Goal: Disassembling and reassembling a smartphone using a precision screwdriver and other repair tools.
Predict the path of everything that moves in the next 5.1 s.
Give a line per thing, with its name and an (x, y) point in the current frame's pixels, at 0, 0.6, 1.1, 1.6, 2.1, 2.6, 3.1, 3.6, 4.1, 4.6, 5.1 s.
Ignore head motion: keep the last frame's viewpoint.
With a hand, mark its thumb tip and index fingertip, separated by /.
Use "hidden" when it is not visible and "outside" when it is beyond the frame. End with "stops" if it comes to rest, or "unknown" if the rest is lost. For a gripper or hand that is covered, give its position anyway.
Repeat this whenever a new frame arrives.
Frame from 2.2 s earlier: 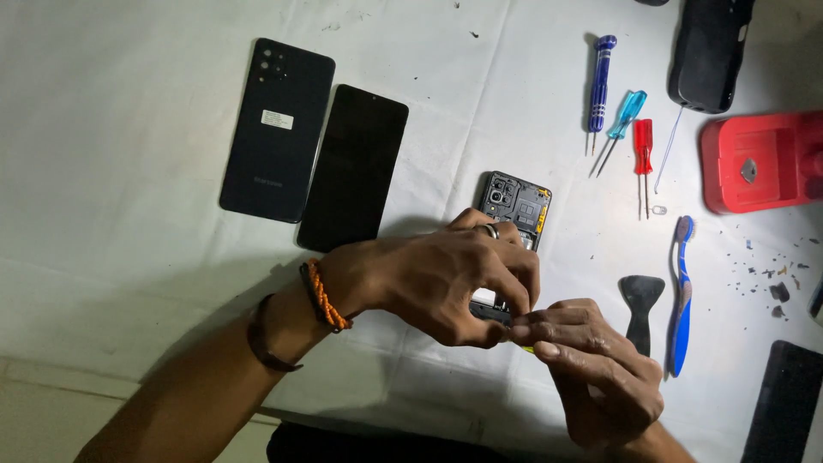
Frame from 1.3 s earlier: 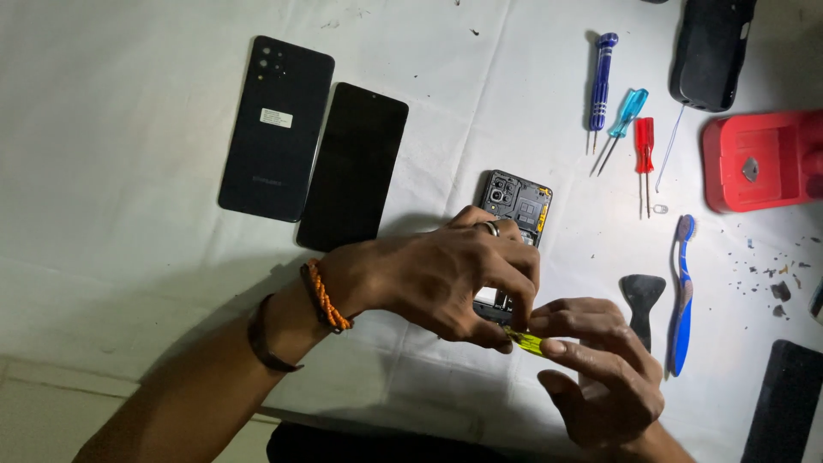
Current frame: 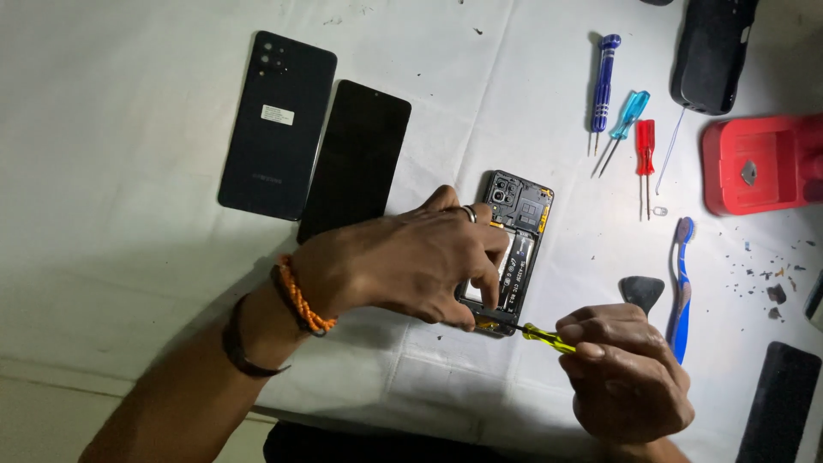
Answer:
yellow precision screwdriver: (538, 334) (667, 325) (506, 334) (490, 333) (493, 332) (473, 332) (494, 334) (489, 335) (483, 339) (476, 343) (484, 324)
opened smartphone chassis with battery: (507, 253) (500, 256) (499, 256) (497, 257) (496, 258) (490, 258) (486, 259) (485, 259) (487, 256) (485, 258) (486, 251)
left hand: (475, 331)/(486, 315) (530, 278)/(554, 257) (515, 229)/(512, 219) (514, 225)/(509, 214) (514, 225)/(511, 216) (512, 228)/(509, 218) (509, 224)/(498, 220) (508, 225)/(498, 218) (509, 225)/(500, 219) (506, 230)/(500, 219) (499, 259)/(508, 254)
right hand: (569, 352)/(585, 347) (744, 354)/(777, 350) (525, 357)/(536, 345) (503, 354)/(515, 344) (497, 340)/(518, 332) (505, 353)/(488, 349) (491, 341)/(507, 338) (502, 340)/(490, 343) (508, 340)/(503, 341) (489, 362)/(488, 354) (513, 324)/(496, 328)

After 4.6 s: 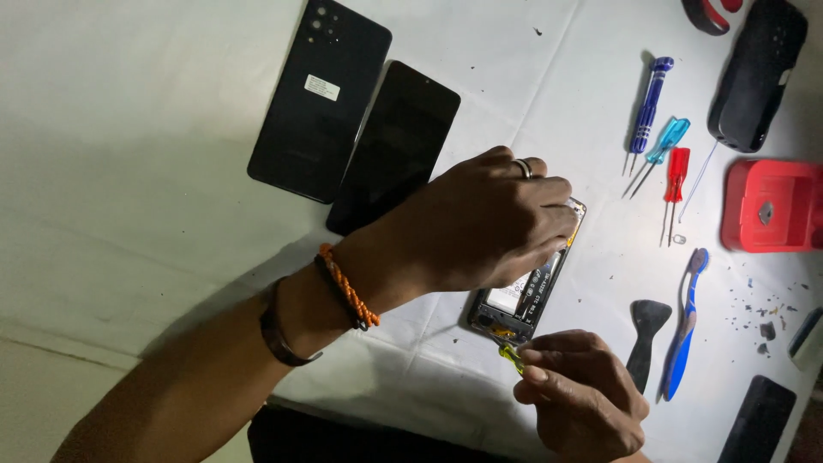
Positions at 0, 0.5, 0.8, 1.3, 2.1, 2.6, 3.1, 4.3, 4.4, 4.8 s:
yellow precision screwdriver: (512, 356) (523, 338) (526, 343) (531, 350) (540, 351) (531, 342) (524, 339) (550, 336) (546, 332) (539, 330)
opened smartphone chassis with battery: (526, 270) (532, 264) (538, 260) (553, 259) (555, 261) (552, 260) (550, 260) (552, 271) stops
left hand: (552, 245)/(549, 233) (547, 275)/(553, 271) (514, 334)/(541, 344) (520, 361)/(527, 345) (526, 370)/(523, 344) (520, 368)/(530, 348) (511, 353)/(524, 346) (540, 275)/(560, 263) stops
right hand: (524, 377)/(524, 370) (554, 342)/(537, 344) (575, 377)/(521, 368) (539, 362)/(543, 367) (537, 372)/(560, 353) (551, 363)/(557, 362) (553, 369)/(553, 364) (557, 351)/(572, 350) (554, 346)/(568, 344) (541, 339)/(551, 339)

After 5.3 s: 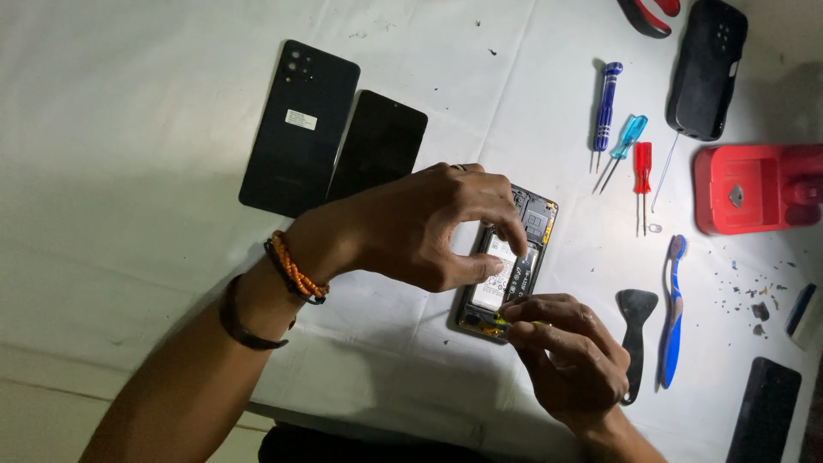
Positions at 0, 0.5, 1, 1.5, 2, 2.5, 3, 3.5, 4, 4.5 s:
left hand: (502, 269)/(519, 259) (499, 269)/(518, 263) (499, 271)/(518, 262) (490, 276)/(513, 273) (480, 316)/(499, 315) (495, 326)/(503, 319) (500, 334)/(491, 324) (499, 327)/(491, 312) (501, 341)/(492, 311) (502, 348)/(492, 318)
right hand: (512, 330)/(520, 329) (513, 326)/(507, 324) (519, 324)/(511, 313) (496, 326)/(495, 310) (519, 340)/(502, 300) (525, 338)/(503, 319) (520, 333)/(512, 314) (528, 332)/(521, 297) (519, 334)/(527, 307) (513, 329)/(528, 316)

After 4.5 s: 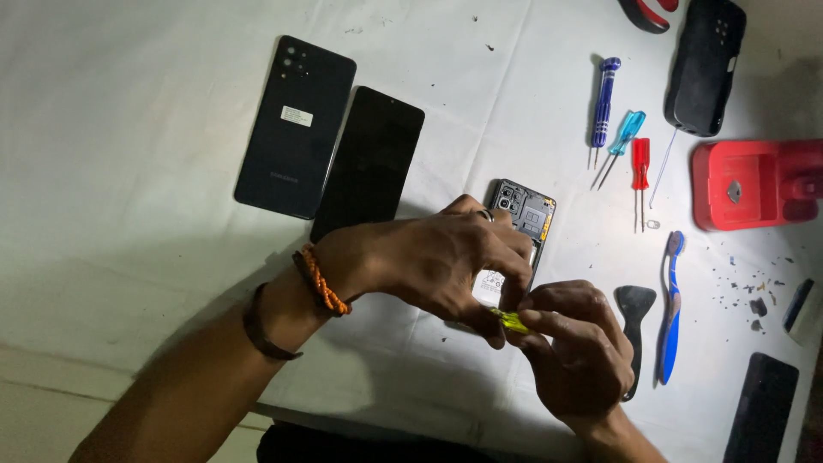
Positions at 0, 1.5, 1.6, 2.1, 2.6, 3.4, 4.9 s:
yellow precision screwdriver: (509, 320) (509, 315) (516, 315) (608, 269) (572, 145) stops
opened smartphone chassis with battery: (505, 260) (505, 261) (506, 261) (508, 263) (515, 268) (519, 271) (571, 319)
left hand: (501, 347)/(491, 317) (497, 333)/(496, 307) (493, 337)/(514, 305) (497, 244)/(497, 240) (476, 225)/(481, 214) (505, 268)/(510, 204) (559, 209)/(565, 164)
right hand: (512, 328)/(527, 315) (499, 326)/(525, 298) (512, 319)/(538, 297) (639, 253)/(676, 243) (570, 114)/(580, 95) (560, 235)/(546, 245) (574, 368)/(581, 379)

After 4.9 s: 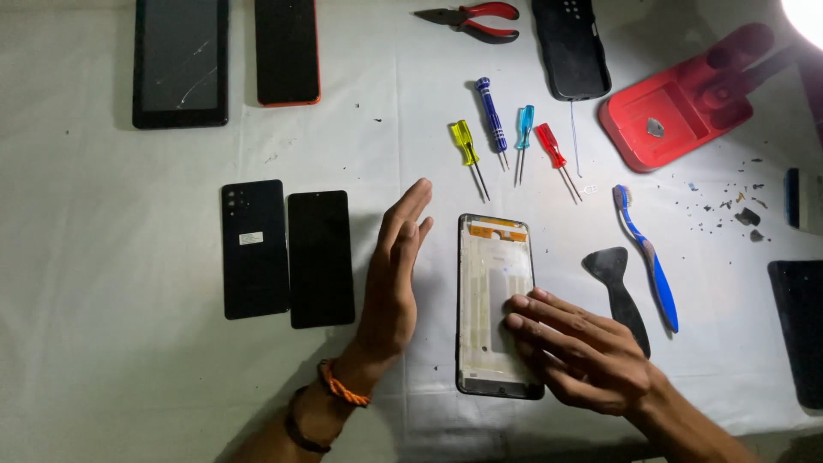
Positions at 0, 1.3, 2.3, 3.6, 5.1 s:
opened smartphone chassis with battery: (498, 306) (506, 285) (541, 208) (484, 280) (630, 201)
left hand: (419, 229)/(433, 186) (407, 253)/(402, 166) (459, 250)/(472, 219) (487, 254)/(489, 233) outside/(435, 396)
right hand: (512, 347)/(523, 355) (533, 325)/(540, 314) (586, 205)/(594, 203) (511, 256)/(523, 266) (691, 204)/(683, 214)

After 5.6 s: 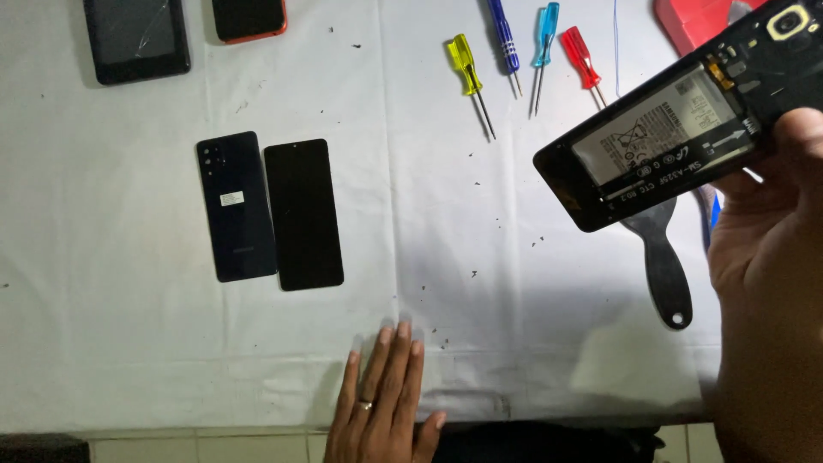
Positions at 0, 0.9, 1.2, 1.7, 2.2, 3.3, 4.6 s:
opened smartphone chassis with battery: (688, 120) (685, 118) (676, 125) (716, 115) (734, 109) (763, 93) (553, 217)
left hand: (450, 411)/(424, 339) (476, 372)/(442, 305) (490, 393)/(469, 327) (518, 363)/(462, 292) (529, 393)/(492, 313) (560, 270)/(516, 190) (492, 250)/(498, 200)
right hand: (792, 119)/(771, 128) (794, 123)/(769, 127) (781, 123)/(753, 131) outside/(801, 122) outside outside (603, 185)/(606, 180)

